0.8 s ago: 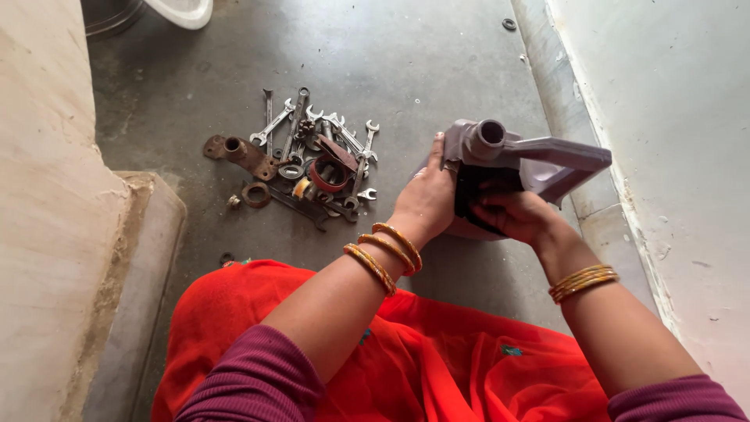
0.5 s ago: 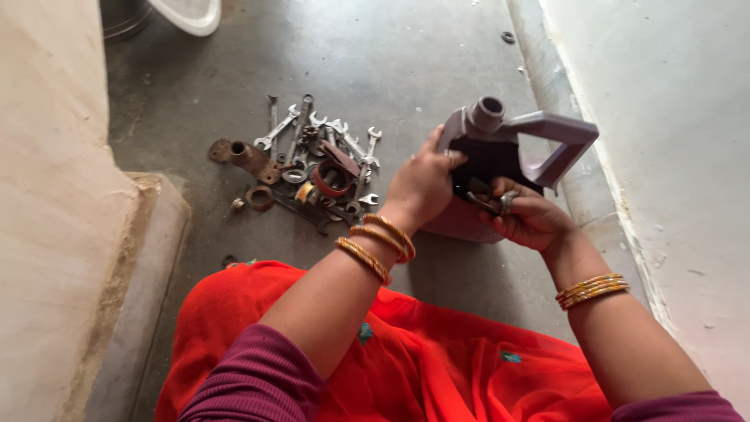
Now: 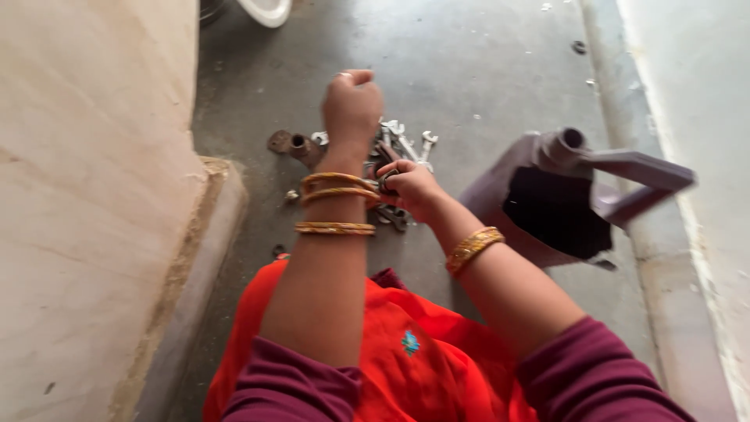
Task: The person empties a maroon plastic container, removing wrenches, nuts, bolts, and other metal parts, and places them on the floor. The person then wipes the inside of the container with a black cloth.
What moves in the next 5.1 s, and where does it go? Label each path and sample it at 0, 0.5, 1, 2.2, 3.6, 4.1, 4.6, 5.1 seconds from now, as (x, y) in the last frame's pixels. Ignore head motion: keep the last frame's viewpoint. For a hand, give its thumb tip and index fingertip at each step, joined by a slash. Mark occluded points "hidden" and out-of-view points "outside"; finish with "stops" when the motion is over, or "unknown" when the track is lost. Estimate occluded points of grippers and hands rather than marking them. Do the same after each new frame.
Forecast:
maroon cut-open plastic jug: (551, 202) (551, 202) (551, 202) (582, 223) (579, 234) stops
left hand: (366, 84)/(366, 72) (380, 73)/(384, 59) (524, 173)/(527, 167) (535, 227)/(534, 204) (519, 229)/(521, 213) (516, 235)/(517, 221) (517, 234)/(519, 216) (516, 235)/(520, 211)
right hand: (383, 180)/(379, 171) (372, 153)/(370, 145) (521, 206)/(518, 203) (544, 240)/(549, 229) (527, 233)/(529, 220) (538, 243)/(540, 231) stops

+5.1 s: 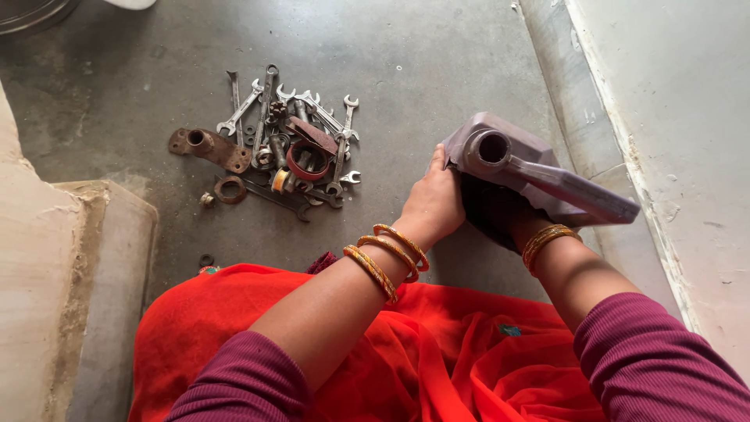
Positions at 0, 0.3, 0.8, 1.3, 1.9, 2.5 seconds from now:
maroon cut-open plastic jug: (513, 178) (515, 176) (500, 147) (496, 140) stops
handful of small hardware with a yellow piece: hidden hidden (513, 172) (399, 141) (315, 158) (250, 172)
left hand: (449, 195)/(450, 168) (453, 196)/(453, 164) (462, 197)/(464, 136) (286, 67)/(274, 43) (219, 55)/(226, 50) (358, 90)/(344, 74)
right hand: (478, 195)/(478, 182) (484, 192)/(483, 179) (507, 181)/(509, 164) (399, 156)/(406, 136) (257, 152)/(268, 137) (417, 153)/(421, 146)

